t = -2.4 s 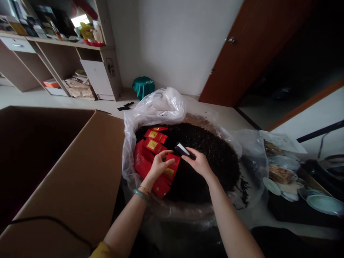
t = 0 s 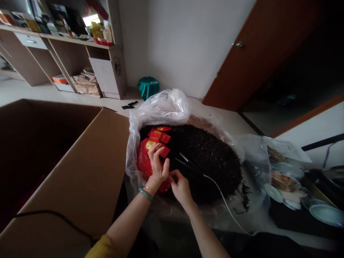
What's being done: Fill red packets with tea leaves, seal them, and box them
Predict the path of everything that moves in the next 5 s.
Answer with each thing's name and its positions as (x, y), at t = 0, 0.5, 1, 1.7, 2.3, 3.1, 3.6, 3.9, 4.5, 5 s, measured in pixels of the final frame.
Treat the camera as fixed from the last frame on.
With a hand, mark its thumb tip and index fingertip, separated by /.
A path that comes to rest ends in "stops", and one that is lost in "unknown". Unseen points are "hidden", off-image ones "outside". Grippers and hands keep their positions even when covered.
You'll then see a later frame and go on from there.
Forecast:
red packet with gold label: (168, 179) (171, 152) (177, 166) (179, 165) (185, 166) (184, 162) (178, 162) (177, 162) (176, 158) (174, 156)
left hand: (167, 159)/(164, 148) (177, 155)/(181, 156) (184, 164)/(177, 169) (185, 166)/(184, 171) (180, 158)/(180, 160) (181, 170)/(185, 153) (178, 167)/(181, 156) (180, 168)/(181, 157) (178, 162)/(178, 153) (177, 161)/(176, 151)
right hand: (170, 175)/(169, 177) (176, 166)/(172, 161) (183, 158)/(179, 147) (183, 158)/(185, 165) (186, 171)/(182, 166) (191, 158)/(179, 158) (184, 154)/(176, 166) (180, 156)/(174, 167) unknown

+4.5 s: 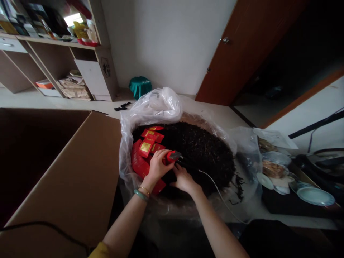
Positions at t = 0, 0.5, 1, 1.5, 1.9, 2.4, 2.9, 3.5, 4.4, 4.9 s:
handful of dark tea leaves: hidden hidden (188, 160) (176, 151) (174, 153) hidden hidden hidden hidden hidden
left hand: (171, 161)/(171, 152) (171, 160)/(169, 150) (171, 161)/(169, 150) (171, 161)/(168, 149) (171, 162)/(169, 150) (171, 162)/(169, 150) stops

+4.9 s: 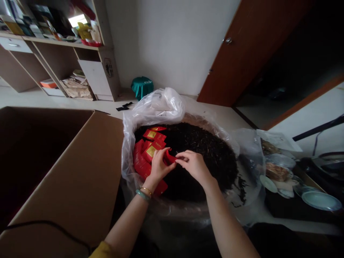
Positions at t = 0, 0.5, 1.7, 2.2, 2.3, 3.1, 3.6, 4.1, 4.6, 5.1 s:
black handheld heat sealer: hidden hidden (184, 157) (180, 159) (179, 159) (178, 158) (178, 157) (177, 157) (176, 158) (178, 155)
red packet with gold label: (169, 158) (172, 162) (171, 168) (171, 174) (170, 174) (169, 171) stops
left hand: (174, 161)/(169, 149) (179, 165)/(174, 152) (178, 163)/(176, 159) (180, 167)/(178, 163) (179, 167)/(178, 163) (177, 160)/(175, 159) (178, 163)/(176, 160) (179, 164)/(177, 161) (173, 156)/(174, 156) (175, 160)/(173, 151)
right hand: (177, 159)/(174, 158) (176, 159)/(173, 157) (181, 161)/(183, 151) (179, 164)/(177, 156) (179, 163)/(177, 157) (179, 161)/(176, 156) (178, 160)/(176, 155) (177, 160)/(174, 155) (176, 161)/(173, 156) (177, 160)/(177, 152)

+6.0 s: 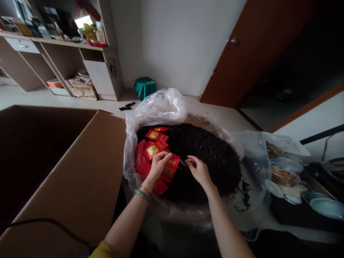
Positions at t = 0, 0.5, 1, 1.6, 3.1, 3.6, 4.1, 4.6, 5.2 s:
black handheld heat sealer: (186, 164) hidden hidden (191, 171) stops
red packet with gold label: (170, 168) (178, 156) (147, 133) stops
red packet with gold label: hidden hidden hidden (167, 175) (176, 168) (178, 166) (183, 161) (180, 160) (178, 166)
left hand: (173, 154)/(170, 159) (166, 153)/(169, 147) (168, 163)/(166, 152) (166, 159)/(166, 150) (180, 161)/(180, 171) (182, 163)/(180, 172) (181, 161)/(179, 161) (173, 155)/(174, 156) (172, 151)/(177, 157)
right hand: (185, 161)/(186, 157) (189, 149)/(188, 151) (165, 163)/(164, 161) (170, 172)/(170, 170) (182, 162)/(184, 151) (181, 160)/(180, 161) (187, 161)/(187, 168) (180, 165)/(179, 163) (184, 168)/(176, 164)

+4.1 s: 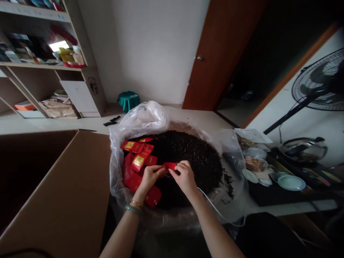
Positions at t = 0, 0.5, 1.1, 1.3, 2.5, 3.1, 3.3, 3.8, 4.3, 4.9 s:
red packet with gold label: (168, 168) (166, 166) (164, 173) (168, 176) (164, 169) (165, 168) (164, 168) stops
handful of dark tea leaves: hidden hidden hidden hidden hidden hidden hidden (173, 188) (174, 159) (168, 167)
left hand: (166, 168)/(166, 168) (158, 163)/(160, 164) (157, 160)/(163, 165) (158, 164)/(164, 168) (165, 174)/(166, 162) (165, 172)/(165, 163) (166, 173)/(165, 162) (166, 173)/(164, 162) (166, 175)/(164, 162) (166, 175)/(163, 162)
right hand: (172, 167)/(173, 173) (165, 171)/(165, 170) (169, 173)/(163, 172) (173, 173)/(166, 173) (168, 160)/(159, 170) (176, 173)/(172, 175) (176, 203)/(167, 186) (174, 193)/(169, 188) (170, 160)/(169, 157) (165, 169)/(162, 166)

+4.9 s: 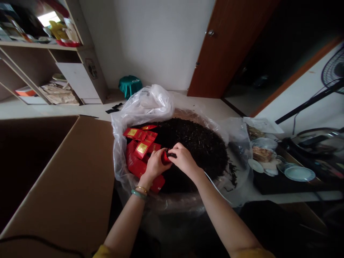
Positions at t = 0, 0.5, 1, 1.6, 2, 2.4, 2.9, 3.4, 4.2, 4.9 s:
handful of dark tea leaves: hidden hidden hidden hidden hidden hidden (178, 164) (170, 152) hidden hidden
left hand: (169, 162)/(166, 150) (166, 160)/(164, 152) (171, 162)/(165, 152) (167, 160)/(166, 150) (166, 156)/(162, 147) stops
right hand: (169, 156)/(166, 154) (167, 157)/(165, 153) (170, 151)/(171, 158) (163, 157)/(165, 160) (169, 181)/(162, 167) (164, 174)/(158, 167) (175, 167)/(172, 163) (169, 154)/(164, 149) (166, 154)/(167, 157) (173, 159)/(174, 160)

